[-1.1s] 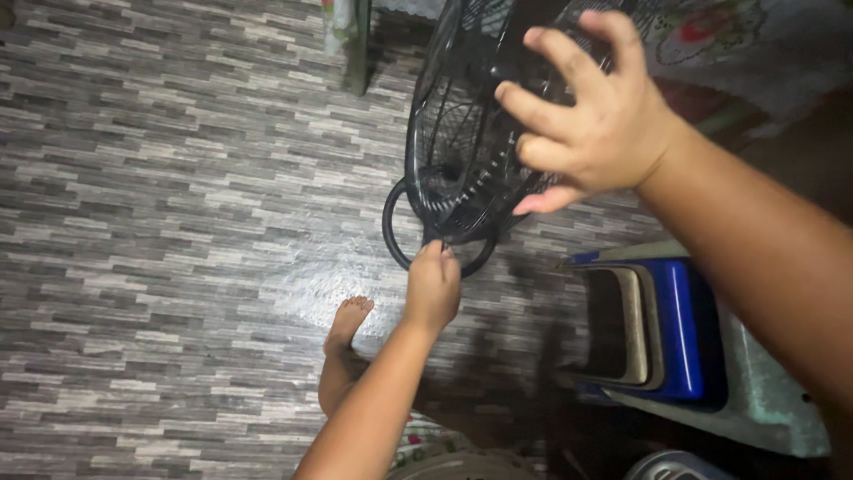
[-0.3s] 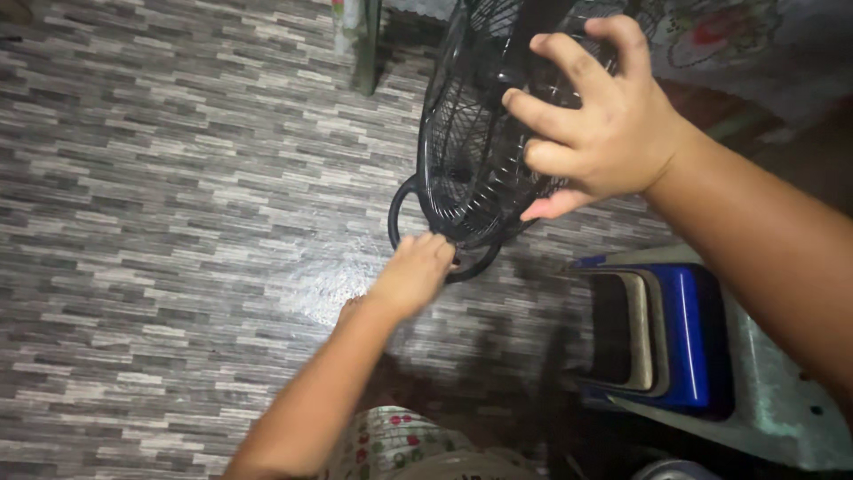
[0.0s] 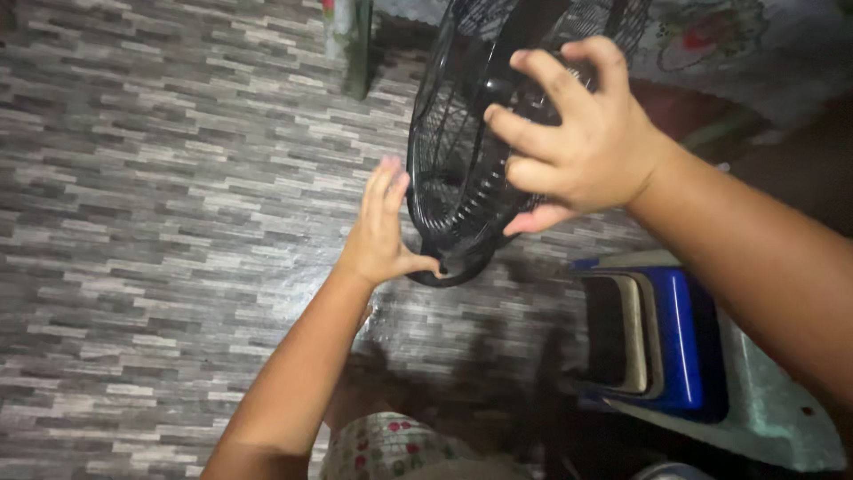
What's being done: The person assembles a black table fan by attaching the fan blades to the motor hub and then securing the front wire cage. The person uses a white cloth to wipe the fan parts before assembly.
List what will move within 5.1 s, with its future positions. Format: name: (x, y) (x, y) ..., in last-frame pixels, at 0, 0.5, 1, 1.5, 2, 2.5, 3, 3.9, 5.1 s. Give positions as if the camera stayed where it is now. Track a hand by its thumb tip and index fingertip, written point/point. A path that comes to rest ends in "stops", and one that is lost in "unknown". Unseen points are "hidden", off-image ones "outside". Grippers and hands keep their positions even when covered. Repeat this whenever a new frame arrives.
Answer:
black electric fan with wire cage: (496, 123) (491, 92) (473, 94) (503, 115) (510, 122) (514, 114) (520, 91) (524, 52) (500, 42)
left hand: (438, 268)/(405, 177) (447, 265)/(423, 162) (448, 288)/(414, 168) (476, 255)/(427, 140) (467, 256)/(421, 142) (464, 254)/(413, 147) (546, 60)/outside (512, 20)/outside (436, 98)/(471, 112)
right hand: (502, 228)/(539, 158) (491, 223)/(525, 152) (489, 227)/(515, 164) (429, 274)/(444, 262) (432, 255)/(443, 255) (441, 261)/(465, 250) (448, 269)/(518, 219) (436, 269)/(492, 224) (568, 8)/(552, 68)

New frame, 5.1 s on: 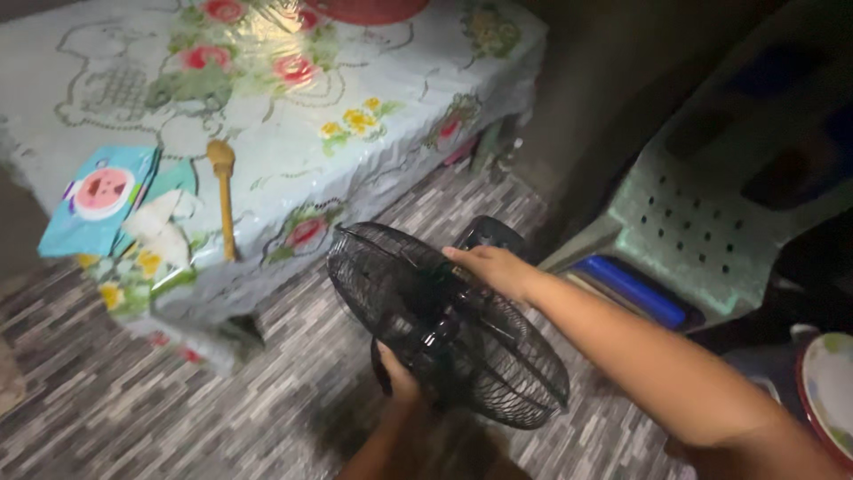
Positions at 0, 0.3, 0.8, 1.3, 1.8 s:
black electric fan with wire cage: (446, 320) (469, 236) (492, 179) (471, 140) (471, 140)
left hand: (379, 342)/(404, 319) (410, 272)/(439, 261) (458, 217)/(447, 227) (334, 258)/(313, 248) (192, 221)/(119, 174)
right hand: (449, 253)/(460, 276) (480, 175)/(484, 203) (518, 124)/(513, 154) (519, 99)/(517, 99) (232, 181)/(230, 149)

